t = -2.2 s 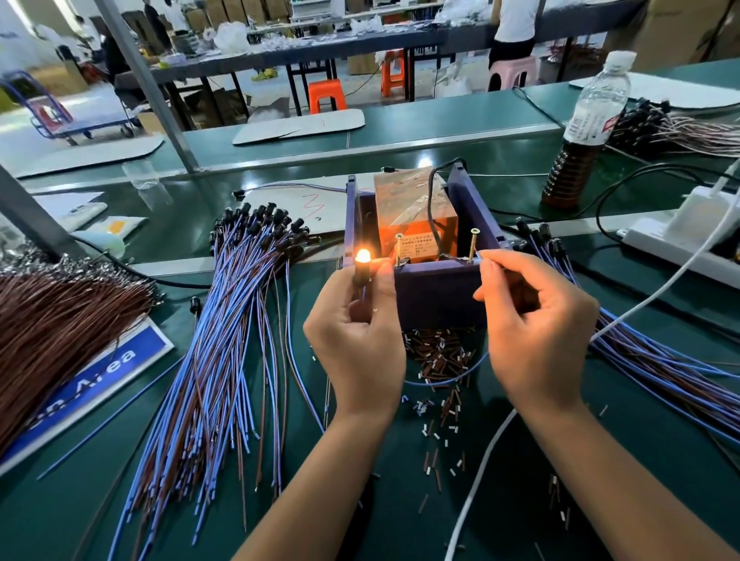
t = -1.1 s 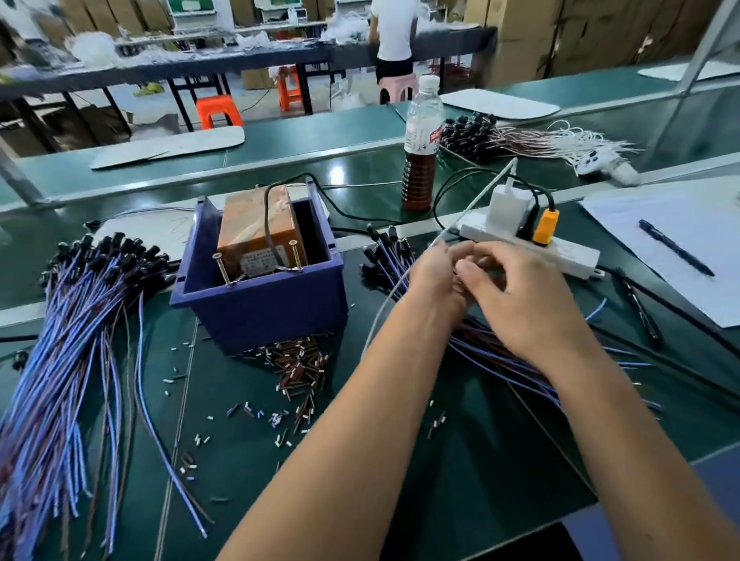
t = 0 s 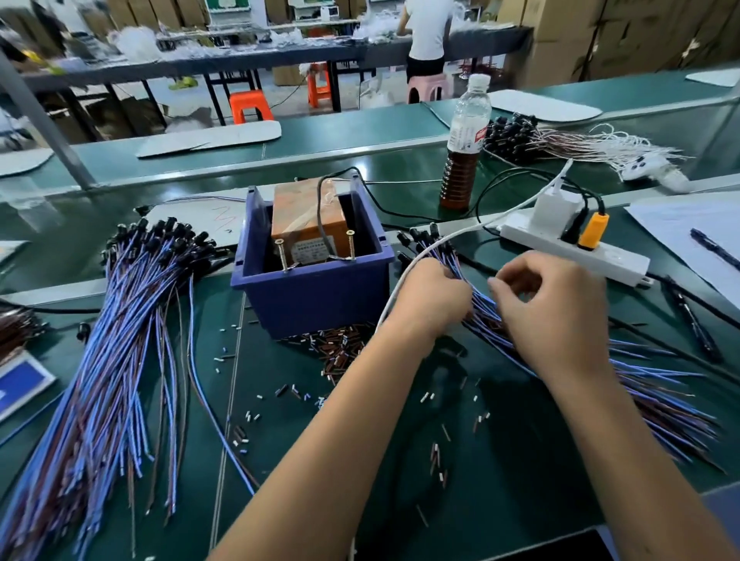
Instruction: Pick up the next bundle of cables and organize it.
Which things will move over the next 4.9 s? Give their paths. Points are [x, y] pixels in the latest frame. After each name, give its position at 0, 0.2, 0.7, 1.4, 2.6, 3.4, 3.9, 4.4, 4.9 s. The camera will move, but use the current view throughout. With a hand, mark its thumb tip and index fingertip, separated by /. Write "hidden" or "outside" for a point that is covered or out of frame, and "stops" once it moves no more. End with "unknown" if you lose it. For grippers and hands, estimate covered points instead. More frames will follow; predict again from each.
blue and brown lamp cable: hidden hidden hidden [177, 342] [264, 324] [253, 353] [245, 347] [250, 327] [243, 331]
left hand: [451, 294]/[463, 298] [421, 319]/[444, 325] [145, 303]/[138, 290] [144, 284]/[140, 283] [190, 203]/[208, 239] [341, 309]/[347, 309] [334, 310]/[342, 317] [335, 312]/[344, 323] [324, 316]/[330, 323]
right hand: [493, 280]/[499, 286] [431, 253]/[435, 261] [177, 352]/[174, 340] [175, 355]/[187, 335] [358, 298]/[358, 297] [361, 316]/[360, 313] [359, 311]/[359, 315] [365, 304]/[367, 314] [350, 306]/[348, 306]

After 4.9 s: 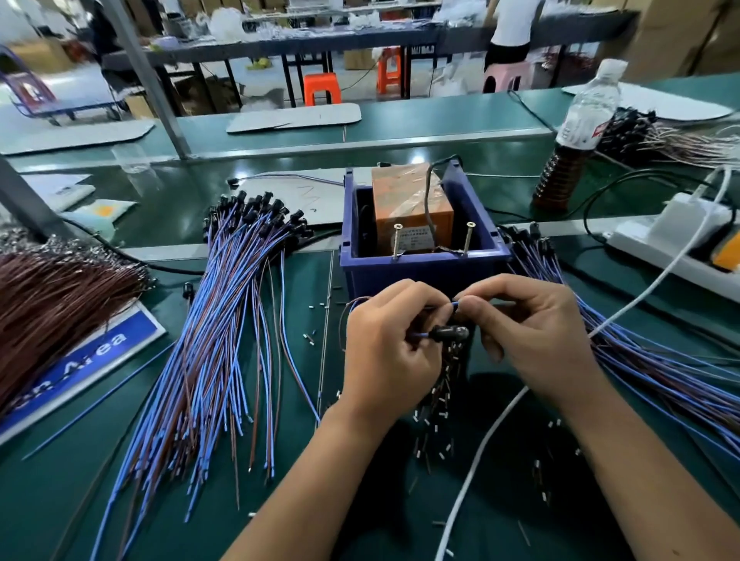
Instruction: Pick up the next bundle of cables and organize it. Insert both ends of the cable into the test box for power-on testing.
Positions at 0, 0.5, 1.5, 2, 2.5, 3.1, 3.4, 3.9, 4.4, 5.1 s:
blue and brown lamp cable: [348, 312] [341, 298] [411, 328] [417, 342] [444, 347] outside [664, 373] [598, 316] hidden hidden
bundle of blue and brown cables: [613, 338] [613, 338] [613, 338] [613, 338] [613, 338] [613, 338] [613, 338] [613, 338] [696, 364] [682, 377]
left hand: [428, 307]/[436, 316] [404, 313]/[420, 315] [376, 262]/[377, 257] [383, 264]/[390, 260] [415, 267]/[424, 268] unknown
right hand: [461, 301]/[458, 301] [538, 265]/[520, 267] [495, 246]/[487, 255] [491, 250]/[479, 240] [503, 249]/[490, 239] outside outside [605, 325]/[635, 361] [616, 335]/[654, 352] [584, 317]/[583, 299]

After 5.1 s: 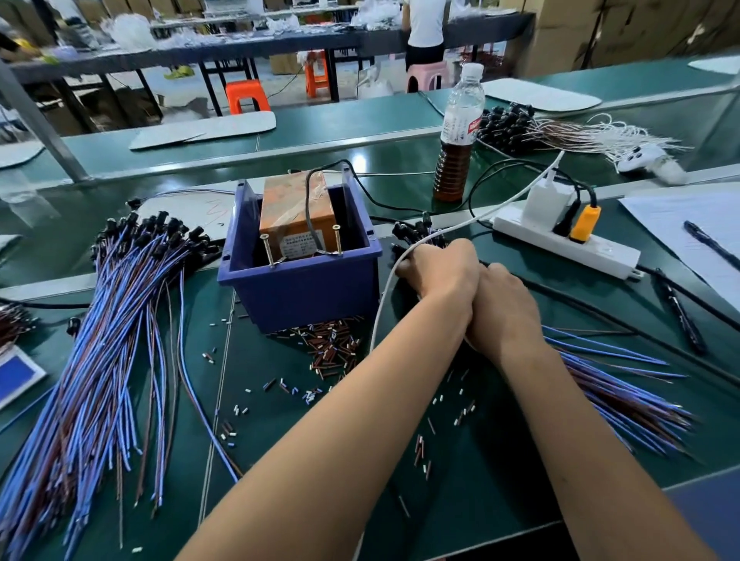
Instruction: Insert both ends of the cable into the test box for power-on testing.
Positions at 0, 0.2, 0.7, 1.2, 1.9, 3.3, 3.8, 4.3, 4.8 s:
blue and brown lamp cable: hidden hidden hidden hidden [174, 355] [180, 315] [173, 324] [208, 320] [327, 315]
bundle of blue and brown cables: [520, 341] [518, 338] [474, 325] stops
left hand: [457, 253]/[439, 253] [460, 254]/[452, 254] [422, 282]/[437, 282] [222, 344]/[251, 332] [172, 283]/[154, 281] [76, 266]/[75, 265] [86, 278]/[75, 282] [118, 197]/[155, 231] [332, 291]/[333, 307]
right hand: [467, 299]/[468, 282] [465, 287]/[465, 280] [474, 241]/[477, 231] [245, 311]/[236, 304] [193, 337]/[193, 347] [213, 360]/[230, 379] [264, 334]/[271, 363] [352, 305]/[360, 314] [335, 305]/[332, 311]

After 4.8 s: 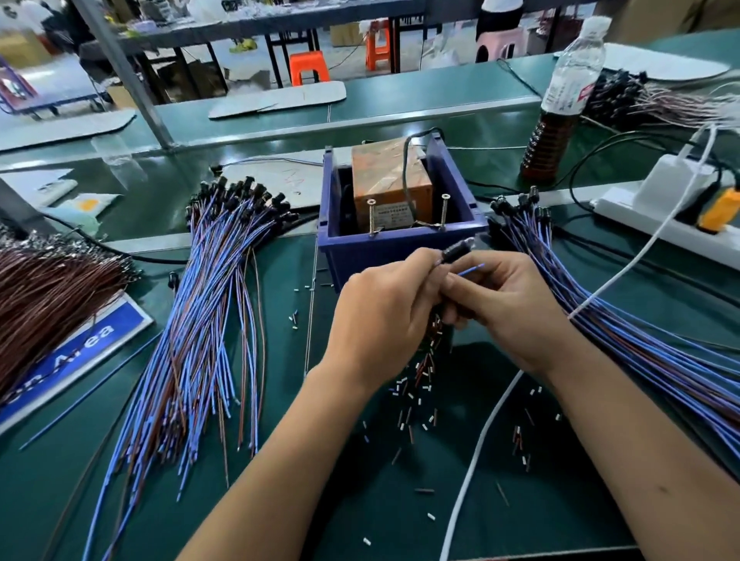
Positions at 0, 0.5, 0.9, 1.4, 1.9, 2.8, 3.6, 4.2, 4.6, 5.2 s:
blue and brown lamp cable: [428, 289] [403, 286] [406, 293] [409, 287] [407, 281] [416, 279] [391, 279] [410, 316] [396, 327] [396, 336]
left hand: [436, 264]/[433, 281] [419, 275]/[414, 287] [425, 286]/[408, 307] [426, 276]/[428, 287] [423, 269]/[422, 291] [425, 266]/[425, 293] [403, 250]/[417, 288] [374, 240]/[388, 233] [354, 240]/[352, 221] [356, 242]/[360, 256]
right hand: [438, 279]/[434, 286] [455, 263]/[443, 265] [453, 264]/[437, 265] [446, 274]/[442, 279] [453, 257]/[438, 281] [463, 252]/[448, 265] [415, 282]/[408, 273] [470, 224]/[465, 234] [465, 223]/[451, 223] [464, 225]/[452, 221]

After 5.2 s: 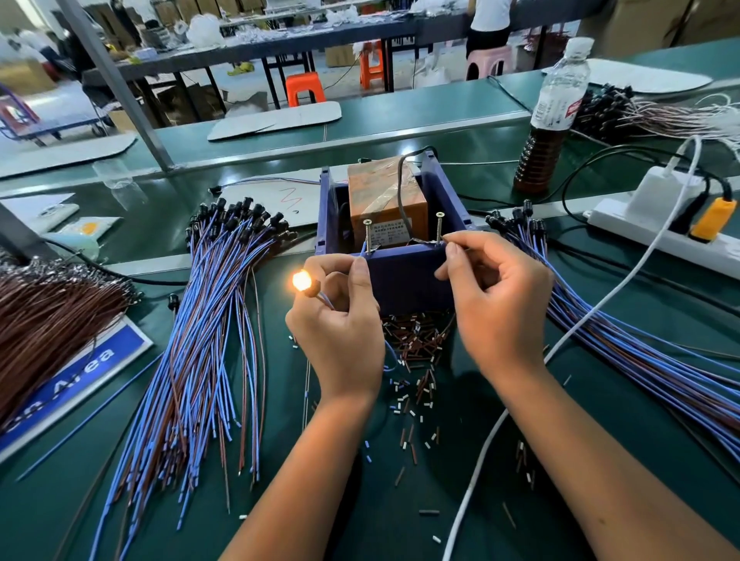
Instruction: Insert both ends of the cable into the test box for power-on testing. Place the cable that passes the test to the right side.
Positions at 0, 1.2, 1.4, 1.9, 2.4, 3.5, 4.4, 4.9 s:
blue and brown lamp cable: [395, 353] [688, 324] [620, 324] [579, 297] hidden hidden hidden hidden
blue and brown lamp cable: hidden hidden hidden hidden hidden hidden [208, 225] [260, 257]
left hand: [353, 261]/[357, 275] [612, 278]/[632, 261] [558, 257]/[573, 243] [514, 218]/[537, 212] [516, 235]/[505, 241] [288, 314]/[302, 320] [171, 151]/[160, 162] [202, 120]/[204, 154]
right hand: [459, 241]/[447, 238] outside outside [614, 289]/[613, 307] [596, 332]/[628, 339] [312, 323]/[328, 328] [214, 261]/[232, 268] [393, 300]/[393, 335]

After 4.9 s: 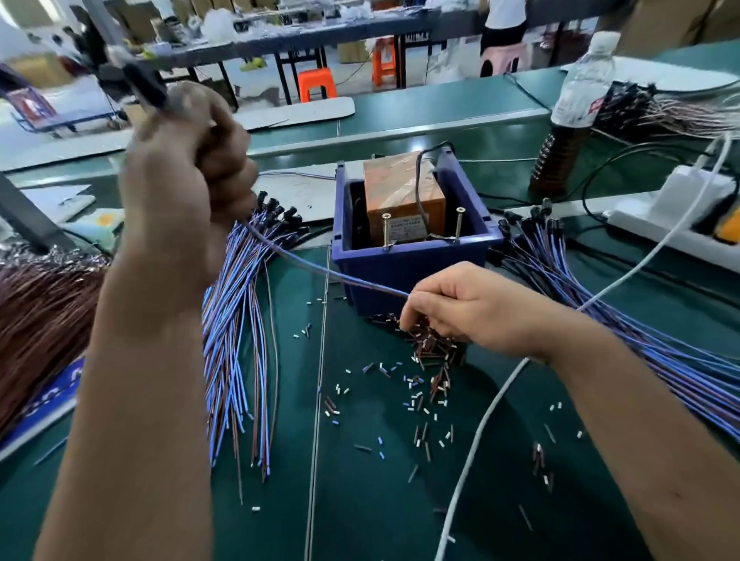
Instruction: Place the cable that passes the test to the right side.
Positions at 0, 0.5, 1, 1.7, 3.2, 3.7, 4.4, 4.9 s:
blue and brown lamp cable: [277, 249] [430, 320] [414, 321] [405, 322] [408, 331] [403, 340] [408, 340] outside
left hand: [224, 109]/[226, 143] [442, 311]/[454, 300] [436, 289]/[433, 299] [427, 296]/[428, 305] [365, 250]/[369, 245] [369, 256]/[379, 250] [368, 258]/[381, 250] unknown
right hand: [409, 296]/[409, 332] [436, 329]/[449, 349] [449, 277]/[446, 292] [450, 291]/[446, 305] [500, 233]/[495, 237] [476, 231]/[466, 231] [489, 238]/[476, 232] outside

